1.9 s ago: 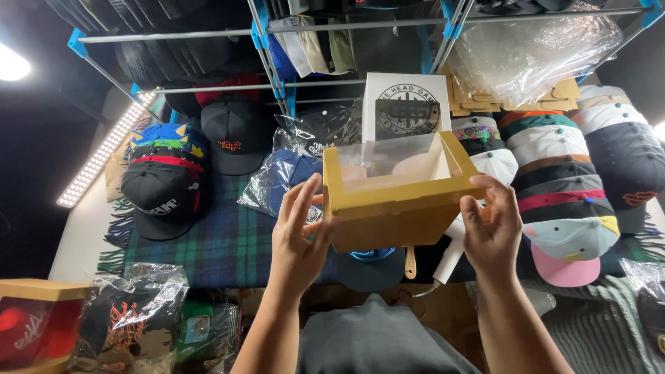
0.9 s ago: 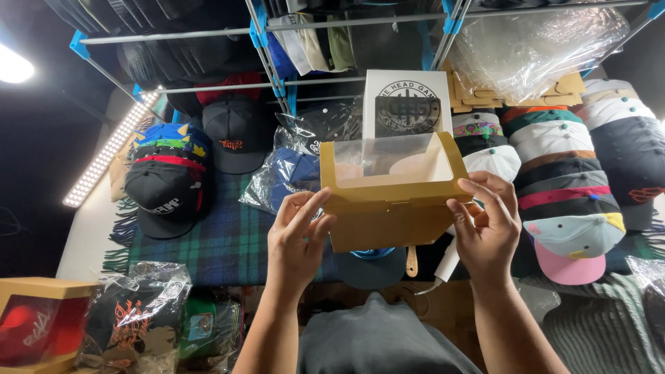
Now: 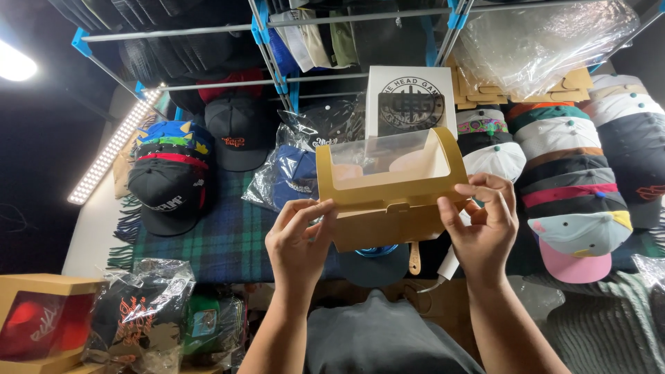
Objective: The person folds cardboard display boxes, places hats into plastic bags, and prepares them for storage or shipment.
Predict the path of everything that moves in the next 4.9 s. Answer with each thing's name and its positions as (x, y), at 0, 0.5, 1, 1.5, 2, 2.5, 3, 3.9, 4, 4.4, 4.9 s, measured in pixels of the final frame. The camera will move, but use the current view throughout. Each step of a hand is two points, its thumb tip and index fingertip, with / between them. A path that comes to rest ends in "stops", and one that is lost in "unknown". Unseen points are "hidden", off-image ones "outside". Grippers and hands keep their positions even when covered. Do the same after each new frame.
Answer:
gold cardboard box with clear window: (392, 189) (399, 191) (395, 188) (390, 181) (398, 182) (401, 184) (395, 175) (396, 166) (397, 166) (392, 170) (391, 172)
left hand: (333, 211)/(332, 202) (338, 217)/(335, 209) (342, 220)/(337, 210) (332, 216)/(339, 205) (330, 213)/(334, 195) (336, 219)/(341, 205) (338, 221)/(342, 206) (342, 226)/(345, 214) (344, 226)/(345, 213) (339, 221)/(343, 214) (356, 225)/(355, 219)
right hand: (443, 196)/(457, 188) (436, 201)/(461, 196) (429, 208)/(457, 199) (409, 217)/(418, 201) (413, 213)/(432, 190) (406, 217)/(414, 201) (408, 214)/(412, 202) (407, 214)/(412, 201) (406, 213)/(412, 201) (401, 210)/(407, 201) (401, 215)/(412, 206)

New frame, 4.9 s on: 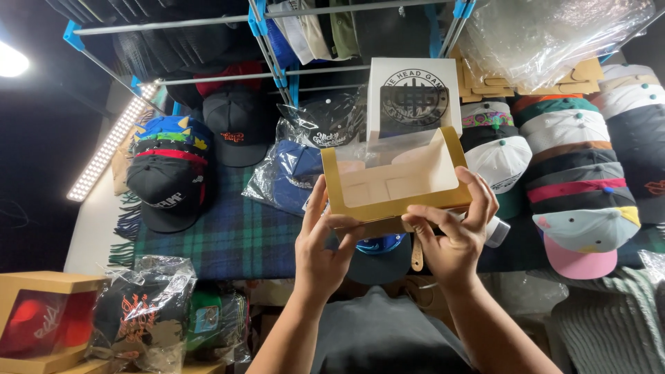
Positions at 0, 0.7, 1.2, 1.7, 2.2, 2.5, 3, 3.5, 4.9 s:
gold cardboard box with clear window: (395, 183) (429, 224) (496, 314) outside outside outside outside stops
left hand: (358, 225)/(357, 219) (326, 265)/(343, 228) (412, 266)/(432, 241) outside outside outside outside (336, 242)/(334, 234) (357, 197)/(355, 187)
right hand: (404, 214)/(416, 205) (561, 261)/(515, 223) (596, 359)/(564, 311) outside outside outside outside/(515, 368) (435, 252)/(431, 246) (521, 144)/(512, 143)

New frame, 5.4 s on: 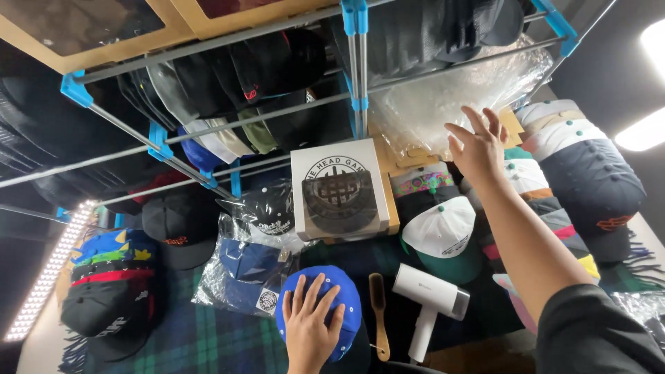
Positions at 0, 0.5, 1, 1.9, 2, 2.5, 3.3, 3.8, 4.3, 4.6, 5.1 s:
large clear plastic bag: (473, 99) (545, 156) (483, 232) (498, 287) (508, 298) (409, 311) (240, 333) (316, 314) (289, 320) (283, 331) (276, 337)
left hand: (341, 305)/(338, 287) (340, 303)/(338, 288) (364, 283)/(376, 261) (494, 319)/(481, 301) (500, 328)/(492, 307) outside/(348, 338) outside/(184, 353) (247, 360)/(236, 323) (198, 357)/(201, 339) (201, 339)/(204, 315) (187, 351)/(184, 333)
right hand: (454, 137)/(448, 129) (584, 216)/(587, 214) (577, 347)/(562, 335) outside/(522, 354) outside/(529, 339) (443, 350)/(426, 348) (316, 329)/(310, 330) (428, 327)/(418, 331) (428, 336)/(430, 333) (408, 326)/(413, 318) (393, 342)/(400, 329)

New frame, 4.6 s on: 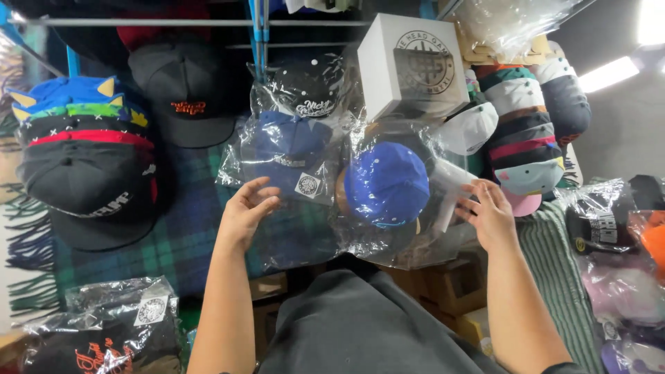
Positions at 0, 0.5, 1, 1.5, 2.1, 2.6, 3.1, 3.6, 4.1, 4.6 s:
large clear plastic bag: (364, 192) (360, 196) (366, 184) (348, 122) (352, 34) (393, 109) (437, 110) (423, 134) (354, 154) (307, 171)
left hand: (279, 199)/(266, 179) (274, 206)/(262, 190) (244, 205)/(234, 186) (206, 152)/(174, 138) (220, 42)/outside (319, 172)/(287, 86) (317, 155)/(316, 140) (263, 155)/(264, 150) (245, 173)/(247, 174) (185, 208)/(182, 205)
right hand: (480, 183)/(478, 180) (457, 201)/(462, 191) (529, 179)/(529, 171) (558, 118)/(534, 107) (507, 89)/(510, 59) (516, 98)/(512, 82) (568, 110)/(569, 89) (544, 120)/(545, 100) (454, 126)/(453, 113) (426, 117)/(423, 125)

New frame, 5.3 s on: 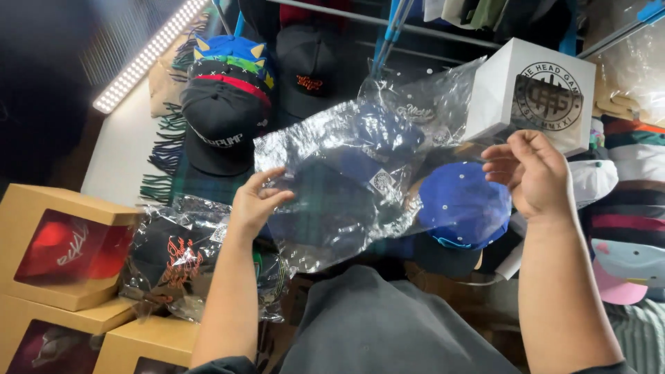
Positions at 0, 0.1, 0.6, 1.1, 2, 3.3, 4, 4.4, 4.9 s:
large clear plastic bag: (359, 177) (369, 183) (353, 166) (332, 188) (327, 183) stops
royal blue cap with black brim: (463, 211) (463, 211) (463, 211) (463, 211) (468, 216) (543, 248) (493, 221) (488, 225) (508, 233)
left hand: (292, 194)/(285, 172) (291, 196)/(289, 186) (260, 157)/(265, 152) (347, 212)/(344, 200) (440, 199)/(425, 199) (469, 232)/(471, 186) (460, 251)/(449, 182) (446, 231)/(437, 221) (447, 229)/(452, 179)
right hand: (513, 139)/(509, 142) (521, 140)/(517, 144) (492, 139)/(489, 138) (496, 255)/(501, 239) (500, 234)/(506, 206) (585, 225)/(583, 195) (539, 246)/(548, 196) (544, 222)/(532, 211) (594, 219)/(568, 188)

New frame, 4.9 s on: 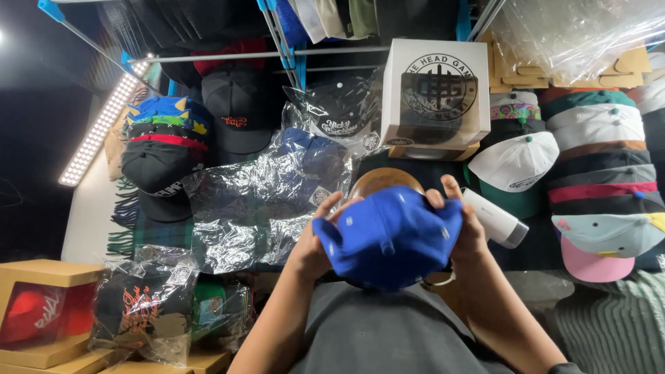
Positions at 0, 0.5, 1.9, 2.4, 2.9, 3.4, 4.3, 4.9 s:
royal blue cap with black brim: (388, 237) (394, 229) (383, 245) (392, 245) (400, 260) (401, 276) (391, 249) (393, 242)
left hand: (316, 245)/(339, 191) (347, 232)/(350, 216) (341, 239)/(340, 238) (366, 252)/(361, 257) (357, 244)/(357, 240) (336, 244)/(360, 247) (341, 215)/(347, 224) (391, 217)/(347, 203)
right hand: (471, 207)/(446, 179) (469, 219)/(448, 200) (452, 218)/(426, 221) (432, 209)/(430, 196) (439, 227)/(429, 230) (447, 231)/(435, 239) (435, 215)/(432, 220) (433, 216)/(429, 221)

